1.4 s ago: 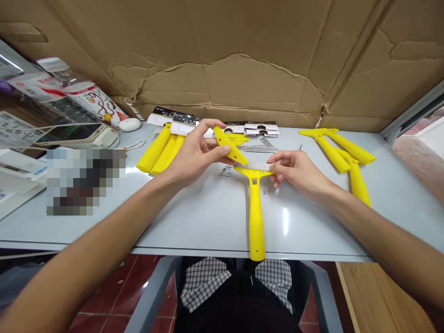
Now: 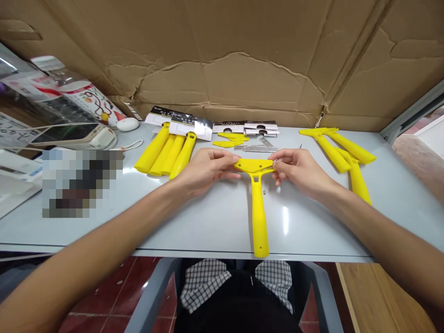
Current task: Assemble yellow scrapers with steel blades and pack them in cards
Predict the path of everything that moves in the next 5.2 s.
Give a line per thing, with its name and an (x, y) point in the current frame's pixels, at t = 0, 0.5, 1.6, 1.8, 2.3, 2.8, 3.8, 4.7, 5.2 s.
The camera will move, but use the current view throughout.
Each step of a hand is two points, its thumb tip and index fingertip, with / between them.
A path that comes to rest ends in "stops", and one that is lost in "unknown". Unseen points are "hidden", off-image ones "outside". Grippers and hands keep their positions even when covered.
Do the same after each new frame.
yellow scraper handle: (258, 206) (261, 208) (259, 210) (257, 210) (258, 204) (258, 204) (257, 206) (239, 184) (220, 176)
yellow blade clamp plate: (254, 166) (256, 168) (255, 169) (254, 170) (254, 164) (254, 164) (254, 167) (238, 149) (223, 144)
left hand: (242, 157)/(242, 162) (244, 164)/(240, 167) (244, 167)/(244, 163) (244, 166)/(244, 162) (242, 158)/(244, 159) (242, 159)/(244, 165) (243, 163)/(245, 172) (223, 145)/(225, 153) (210, 141)/(210, 147)
right hand: (271, 165)/(269, 163) (269, 164)/(267, 164) (265, 161)/(266, 166) (266, 166)/(266, 165) (267, 162)/(269, 160) (268, 161)/(270, 159) (266, 165)/(268, 162) (272, 181)/(263, 187) (254, 165)/(243, 165)

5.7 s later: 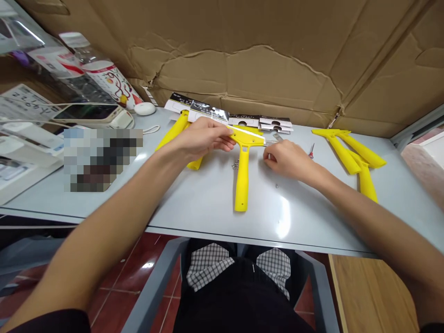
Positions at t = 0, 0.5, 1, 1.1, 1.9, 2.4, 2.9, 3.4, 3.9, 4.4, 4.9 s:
yellow scraper handle: (243, 169) (273, 196) (274, 204) (274, 204) (271, 202) (270, 190) (269, 195) (266, 198) (269, 197) (257, 184) (253, 173)
yellow blade clamp plate: (246, 139) (270, 161) (268, 167) (268, 167) (268, 164) (269, 154) (271, 159) (270, 162) (272, 161) (272, 152) (269, 154)
small metal fastener: hidden hidden (266, 164) (265, 164) (263, 162) (258, 151) (260, 156) (260, 159) (262, 158) hidden hidden
left hand: (234, 134)/(235, 140) (262, 155)/(264, 166) (266, 161)/(267, 172) (266, 161)/(267, 171) (264, 158)/(265, 169) (258, 150)/(259, 159) (261, 154)/(260, 165) (262, 155)/(261, 167) (264, 156)/(262, 165) (269, 175)/(262, 142) (262, 173)/(264, 145)
right hand: (271, 159)/(267, 163) (280, 156)/(276, 158) (271, 163)/(266, 166) (271, 163)/(266, 165) (286, 162)/(270, 167) (282, 154)/(281, 156) (282, 165)/(283, 162) (277, 167)/(280, 169) (278, 165)/(284, 168) (280, 156)/(285, 162) (274, 163)/(279, 167)

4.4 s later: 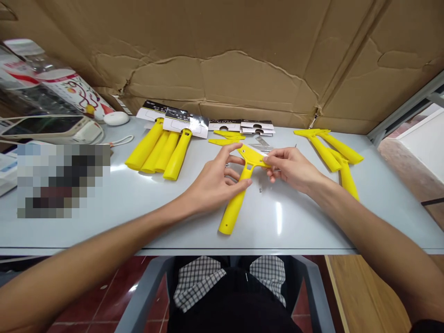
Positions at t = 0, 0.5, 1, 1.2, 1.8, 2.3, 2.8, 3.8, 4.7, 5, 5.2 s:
yellow scraper handle: (239, 190) (234, 178) (234, 177) (234, 177) (211, 182) (216, 180) (219, 182) (221, 192) (223, 193) stops
yellow blade clamp plate: (252, 155) (250, 158) (248, 160) (248, 160) (238, 143) (240, 146) (241, 150) (243, 155) (242, 157) stops
small metal screw: (261, 190) (261, 190) (261, 190) (261, 190) (261, 190) hidden hidden hidden (257, 166) stops
left hand: (250, 180)/(242, 146) (243, 178)/(244, 149) (237, 178)/(243, 152) (237, 177)/(243, 153) (237, 169)/(237, 162) (242, 164)/(227, 174) (245, 172)/(230, 178) (250, 177)/(236, 184) (255, 179)/(241, 178) stops
right hand: (261, 160)/(266, 165) (256, 166)/(260, 170) (253, 169)/(257, 172) (251, 171)/(259, 171) (263, 164)/(264, 167) (264, 188)/(258, 192) (266, 189)/(259, 198) (261, 164)/(256, 171) (265, 166)/(258, 164) stops

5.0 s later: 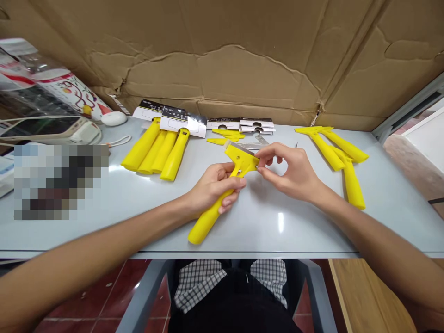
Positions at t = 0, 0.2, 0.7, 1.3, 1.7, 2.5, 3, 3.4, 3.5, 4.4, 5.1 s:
small red-tipped screwdriver: (296, 145) (296, 145) (296, 145) (296, 145) (296, 145) (296, 145) (296, 145) (296, 145) (295, 147) (290, 159) (289, 160)
small metal screw: (256, 166) (257, 167) (255, 168) (256, 165) (251, 161) (255, 167) (255, 169) (251, 163) (249, 159) (248, 157) (244, 157)
left hand: (255, 181)/(244, 180) (255, 183)/(243, 179) (253, 182)/(246, 176) (249, 180)/(236, 181) (245, 173)/(234, 179) (252, 183)/(245, 177) (254, 187)/(245, 179) (249, 177)/(237, 179) (246, 173)/(234, 178) (244, 172)/(234, 175) (244, 171)/(233, 173)
right hand: (265, 168)/(256, 161) (264, 169)/(255, 163) (263, 168)/(256, 162) (264, 164)/(259, 160) (266, 162)/(257, 166) (261, 165)/(259, 172) (263, 167)/(259, 170) (266, 160)/(266, 166) (274, 152)/(275, 159) (285, 163)/(288, 162) (285, 164)/(288, 163)

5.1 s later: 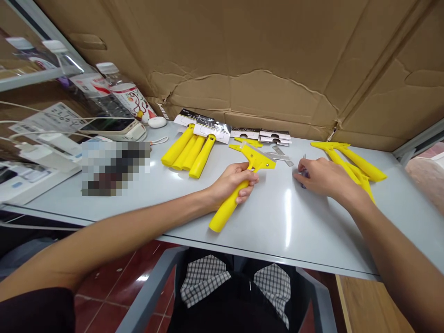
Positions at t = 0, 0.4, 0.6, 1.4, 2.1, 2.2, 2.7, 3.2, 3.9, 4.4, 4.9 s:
small red-tipped screwdriver: (304, 171) (303, 170) (296, 163) (306, 158) (293, 173) stops
right hand: (299, 175)/(302, 174) (297, 172)/(301, 165) (288, 165)/(287, 163) (305, 164)/(298, 159) (290, 176)/(278, 176) (291, 176)/(279, 176) (295, 174)/(282, 174) (291, 163)/(294, 166) (292, 167)/(294, 168) (295, 180)/(289, 176) (292, 178)/(294, 180)

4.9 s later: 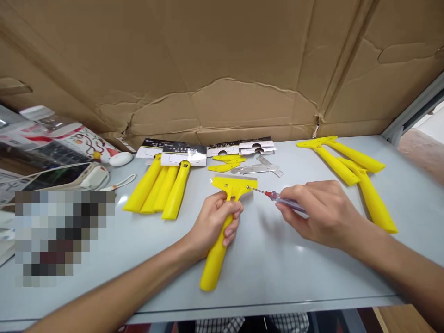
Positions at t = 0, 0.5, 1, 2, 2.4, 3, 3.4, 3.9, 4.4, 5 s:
small red-tipped screwdriver: (282, 200) (286, 194) (289, 194) (287, 196) (286, 200) (285, 197) (287, 198) (283, 198) (279, 194) (282, 199)
left hand: (247, 204)/(233, 215) (247, 207)/(236, 214) (250, 208)/(238, 213) (250, 210)/(239, 213) (249, 210)/(239, 210) stops
right hand: (282, 201)/(284, 202) (281, 192)/(291, 195) (282, 192)/(295, 193) (286, 196)/(290, 196) (284, 205)/(283, 202) (284, 202)/(286, 195) (283, 195)/(303, 205) (291, 202)/(281, 207) (292, 198)/(276, 197) (286, 205)/(280, 205)

